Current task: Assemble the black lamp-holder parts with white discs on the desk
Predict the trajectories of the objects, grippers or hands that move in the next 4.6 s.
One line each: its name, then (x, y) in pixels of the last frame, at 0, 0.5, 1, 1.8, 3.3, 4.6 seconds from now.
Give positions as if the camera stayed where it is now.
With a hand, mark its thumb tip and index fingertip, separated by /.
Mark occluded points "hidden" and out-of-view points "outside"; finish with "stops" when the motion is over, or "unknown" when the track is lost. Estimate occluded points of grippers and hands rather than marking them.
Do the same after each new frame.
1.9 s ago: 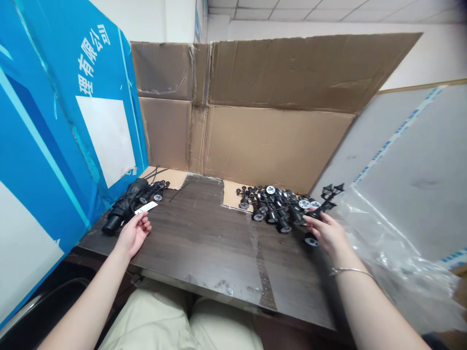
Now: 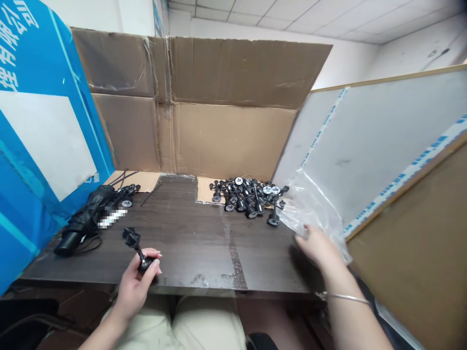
black miniature lamp post with lantern heads: (139, 252) (136, 249) (134, 249) (175, 217) (187, 218) (189, 218)
small black lantern cap: hidden hidden hidden (206, 202) (200, 213) (201, 209)
clear plastic bag: (314, 214) (314, 221) stops
left hand: (160, 266)/(156, 257) (156, 261)/(154, 255) (154, 261)/(153, 256) (176, 225)/(172, 217) (186, 231)/(190, 225) (194, 235)/(193, 222)

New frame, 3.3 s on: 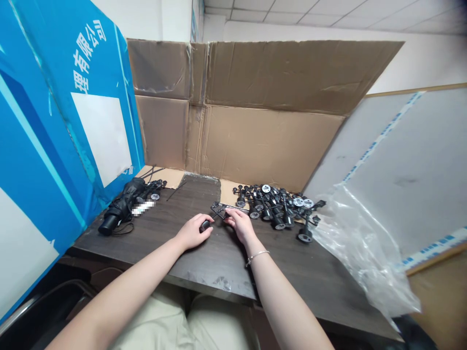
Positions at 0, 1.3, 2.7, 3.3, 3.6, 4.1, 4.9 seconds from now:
black miniature lamp post with lantern heads: (212, 217) (213, 217) (214, 211) (215, 211) (215, 213) (209, 207) (195, 200)
small black lantern cap: (225, 213) (227, 209) (228, 206) (229, 208) (229, 207) (218, 194) (206, 192)
left hand: (210, 229)/(213, 224) (218, 234)/(217, 221) (210, 226)/(214, 220) (211, 224)/(215, 217) (215, 226)/(217, 215) (210, 224)/(211, 209) (196, 215)/(197, 205)
right hand: (226, 210)/(226, 210) (219, 214)/(222, 206) (231, 205)/(229, 202) (229, 207)/(231, 211) (235, 200)/(231, 208) (211, 224)/(211, 214) (211, 224)/(210, 218)

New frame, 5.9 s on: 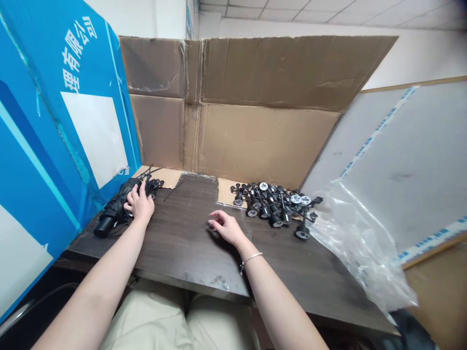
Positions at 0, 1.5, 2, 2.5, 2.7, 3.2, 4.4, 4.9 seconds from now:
black miniature lamp post with round heads: (303, 225) (303, 225) (305, 220) (306, 223) (304, 220) (307, 223) (261, 186) (210, 207)
left hand: (150, 195)/(145, 183) (174, 206)/(173, 213) stops
right hand: (211, 222)/(210, 218) (271, 229)/(272, 230) (293, 228)/(295, 221) (293, 226)/(296, 220) (299, 220)/(303, 213) (305, 228)/(305, 217) (260, 194)/(263, 185) (214, 214)/(213, 205)

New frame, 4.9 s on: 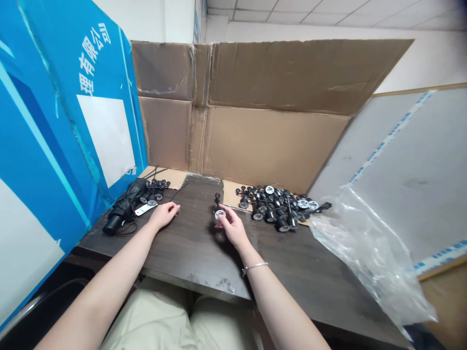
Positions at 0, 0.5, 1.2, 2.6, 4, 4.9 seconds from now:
left hand: (179, 207)/(178, 212) (221, 225)/(223, 205) (208, 220)/(216, 205) (208, 219)/(215, 203) stops

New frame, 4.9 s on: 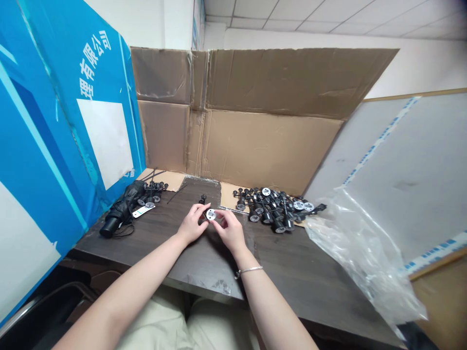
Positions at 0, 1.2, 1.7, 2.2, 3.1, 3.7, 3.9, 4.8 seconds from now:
left hand: (205, 221)/(211, 205) (205, 221)/(211, 205) (208, 220)/(213, 209) (207, 216)/(213, 210) (211, 221)/(214, 211) (209, 219)/(212, 210) (206, 216)/(212, 210) (209, 218)/(214, 214)

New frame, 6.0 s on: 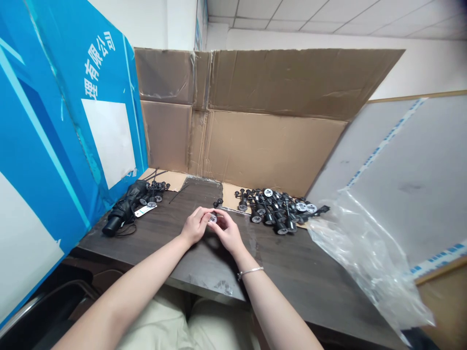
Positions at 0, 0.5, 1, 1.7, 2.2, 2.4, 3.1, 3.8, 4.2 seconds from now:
black miniature lamp post with round heads: (215, 213) (214, 213) (214, 212) (215, 212) (215, 214) (214, 215) (211, 215) (147, 198) (151, 199)
left hand: (208, 215)/(213, 212) (210, 214)/(211, 211) (211, 215)/(213, 214) (211, 215)/(213, 216) (209, 215)/(212, 214) (207, 214)/(211, 212) (215, 222)/(210, 212) (149, 202)/(143, 193) (151, 208)/(146, 195)
right hand: (209, 223)/(212, 212) (215, 216)/(212, 209) (217, 216)/(211, 212) (217, 216)/(211, 212) (218, 216)/(211, 211) (220, 217)/(211, 210) (219, 216)/(211, 209) (215, 217)/(210, 212) (214, 217)/(210, 213)

